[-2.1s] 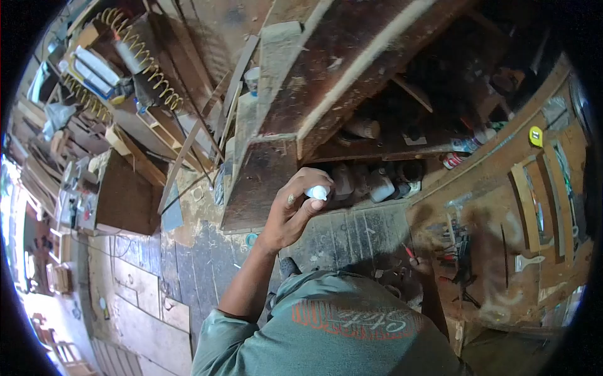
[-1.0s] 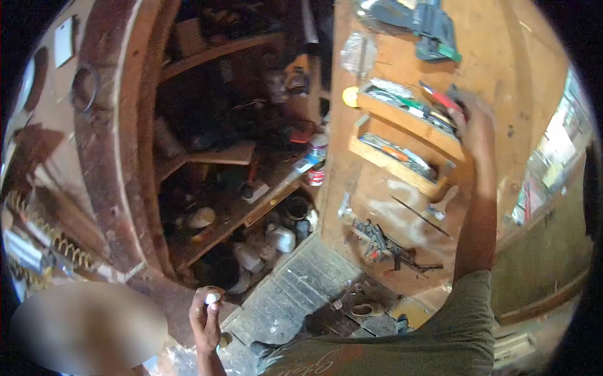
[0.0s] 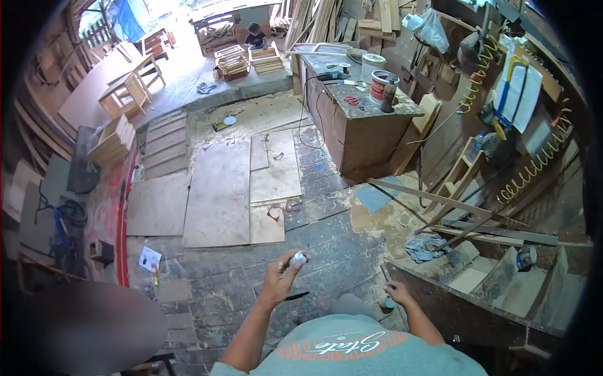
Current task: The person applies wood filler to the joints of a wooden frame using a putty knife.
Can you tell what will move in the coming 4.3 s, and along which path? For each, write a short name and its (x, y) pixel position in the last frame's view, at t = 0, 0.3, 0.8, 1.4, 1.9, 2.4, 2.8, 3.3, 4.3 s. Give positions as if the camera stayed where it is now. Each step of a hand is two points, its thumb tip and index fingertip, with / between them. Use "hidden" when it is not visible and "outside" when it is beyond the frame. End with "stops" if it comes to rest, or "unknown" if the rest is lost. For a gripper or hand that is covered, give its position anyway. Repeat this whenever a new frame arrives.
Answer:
small white glue bottle: (298, 259) (260, 174) (235, 98) (250, 52) (279, 39) (295, 33) (295, 32) (275, 33) (272, 33)
white glue bottle with red label: hidden hidden hidden hidden (361, 62) (318, 4) outside outside outside
left hand: (299, 262)/(303, 254) (263, 173)/(263, 170) (240, 97)/(237, 98) (253, 53)/(252, 52) (281, 40)/(281, 40) (295, 34)/(297, 33) (296, 33)/(296, 33) (277, 33)/(276, 33) (273, 33)/(273, 33)
right hand: (384, 288)/(384, 287) (376, 271)/(378, 276) (319, 101)/(321, 101) (361, 93)/(364, 88) (358, 61)/(363, 63) (317, 4)/(320, 4) outside outside outside

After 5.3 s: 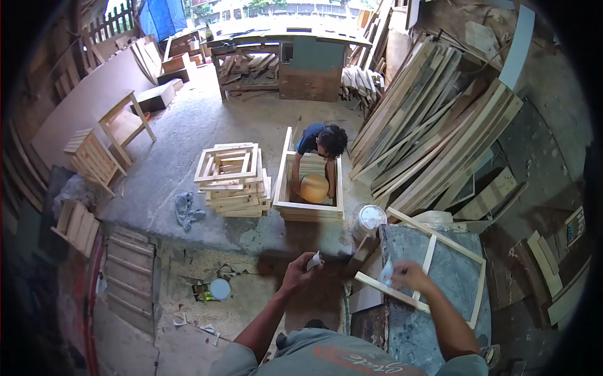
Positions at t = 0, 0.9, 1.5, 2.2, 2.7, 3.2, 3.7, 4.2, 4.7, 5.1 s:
small white glue bottle: (314, 261) (249, 283) (328, 277) (425, 351) outside outside stops
light wooden frame with crossbar: (438, 271) (438, 271) (438, 271) (438, 271) (436, 280) (429, 278) (460, 262) (472, 282) (464, 290) (463, 292)
left hand: (321, 267)/(319, 259) (256, 283)/(253, 278) (332, 281)/(335, 274) (423, 352)/(430, 349) (418, 317)/(415, 314) (406, 306)/(410, 295) (461, 279)/(459, 266) (488, 290)/(486, 276) (485, 294)/(480, 279) (483, 297)/(477, 281)
right hand: (390, 280)/(387, 275) (276, 162)/(276, 157) (357, 316)/(354, 311) (418, 352)/(424, 347) outside outside outside outside outside outside

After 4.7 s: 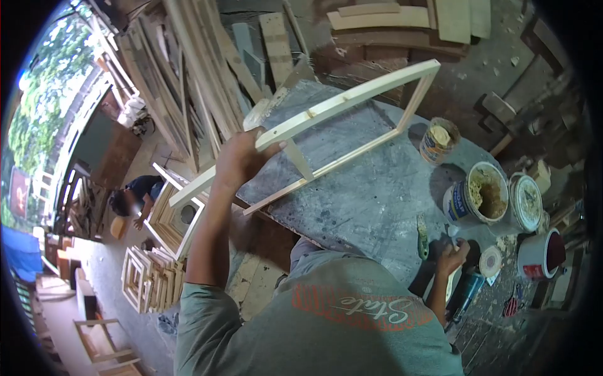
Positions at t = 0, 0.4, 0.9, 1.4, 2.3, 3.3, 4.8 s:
light wooden frame with crossbar: (325, 133) (333, 135) (338, 130) (332, 129) (328, 144) (320, 156) (321, 155)
green-handled putty knife: (422, 237) (422, 232) (437, 225) (475, 202) (433, 153) (321, 154) (317, 128)
left hand: (281, 144)/(263, 139) (286, 147)/(264, 144) (280, 144)/(266, 136) (280, 147)/(271, 136) (268, 166)/(248, 161) (272, 171)/(248, 173) (271, 170)/(249, 169)
right hand: (450, 244)/(456, 238) (419, 240)/(431, 231) (441, 228)/(444, 217) (482, 195)/(483, 192) (426, 171)/(432, 140) (317, 167)/(294, 145) (325, 142)/(298, 124)

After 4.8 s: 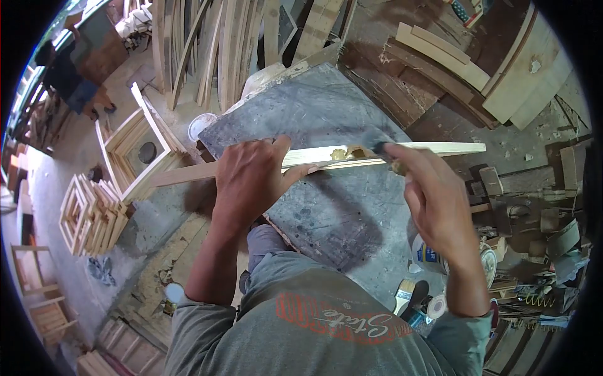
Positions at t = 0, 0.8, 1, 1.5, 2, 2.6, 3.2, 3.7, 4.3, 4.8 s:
light wooden frame with crossbar: (334, 158) (333, 159) (333, 157) (335, 157) (332, 133) (314, 96) (299, 99) (364, 95) (378, 126) (382, 124)
green-handled putty knife: (384, 152) (415, 163) (381, 173) (354, 168) (363, 217) (336, 209) (343, 115) (443, 178) (468, 156) (476, 143)
left hand: (308, 171)/(278, 156) (310, 169)/(277, 161) (307, 166)/(278, 158) (289, 166)/(278, 151) (283, 128)/(277, 113) (227, 70)/(228, 60) (218, 80)/(221, 67) (366, 112)/(390, 70) (406, 144)/(411, 119) (409, 148)/(413, 125)
right hand: (403, 183)/(391, 151) (419, 174)/(402, 152) (383, 188)/(373, 166) (356, 191)/(353, 166) (363, 207)/(355, 199) (341, 199)/(335, 194) (343, 107)/(339, 102) (456, 167)/(451, 157) (464, 164)/(468, 150) (480, 160)/(472, 146)

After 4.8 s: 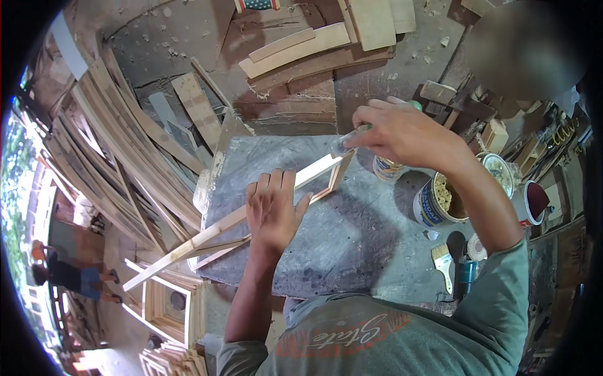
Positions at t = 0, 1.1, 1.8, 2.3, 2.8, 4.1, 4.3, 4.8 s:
light wooden frame with crossbar: (269, 207) (314, 202) (310, 210) (309, 207) (311, 209) (276, 196) (264, 203) (229, 248)
green-handled putty knife: (356, 135) (359, 223) (351, 198) (353, 196) (362, 214) (403, 239) (388, 248) (308, 240)
left hand: (307, 198)/(293, 179) (301, 213)/(284, 203) (304, 219)/(287, 210) (303, 216)/(284, 206) (304, 218)/(284, 210) (281, 182)/(276, 158) (264, 197)/(257, 170) (200, 267)/(156, 238)
right hand: (375, 146)/(355, 143) (387, 203)/(374, 191) (383, 194)/(379, 180) (384, 192)/(380, 178) (390, 204)/(379, 186) (405, 228)/(399, 218) (385, 240)/(378, 230) (301, 247)/(298, 240)

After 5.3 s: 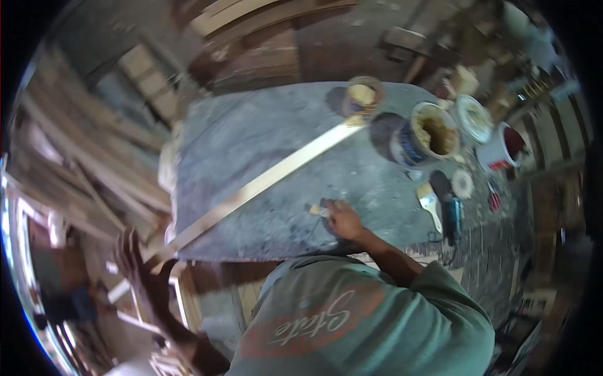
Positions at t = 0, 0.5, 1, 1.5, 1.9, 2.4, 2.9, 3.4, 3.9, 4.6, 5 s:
small white glue bottle: (414, 175) (414, 175) (414, 175) (414, 175) hidden hidden hidden hidden hidden (419, 179) (316, 194)
light wooden frame with crossbar: (250, 193) (252, 183) (239, 183) (193, 220) (195, 235) (190, 237) (190, 235) (194, 233) (225, 222) (272, 199) (219, 230)
left hand: (171, 262)/(133, 230) (146, 254)/(132, 236) (141, 250)/(130, 234) (142, 246)/(134, 242) (158, 262)/(148, 259) (158, 260)/(148, 257) (158, 259)/(147, 256) (159, 260)/(148, 257) (154, 259)/(145, 255) (152, 259)/(146, 257) (160, 265)/(152, 263)
right hand: (329, 221)/(326, 201) (383, 108)/(383, 105) (366, 96)/(366, 94) (306, 177)/(304, 174) (242, 196)/(242, 195) (244, 199)/(241, 196) (242, 200)/(241, 196) (245, 200)/(241, 195) (322, 198)/(325, 197) (412, 178)/(422, 176) (308, 200)/(313, 195)

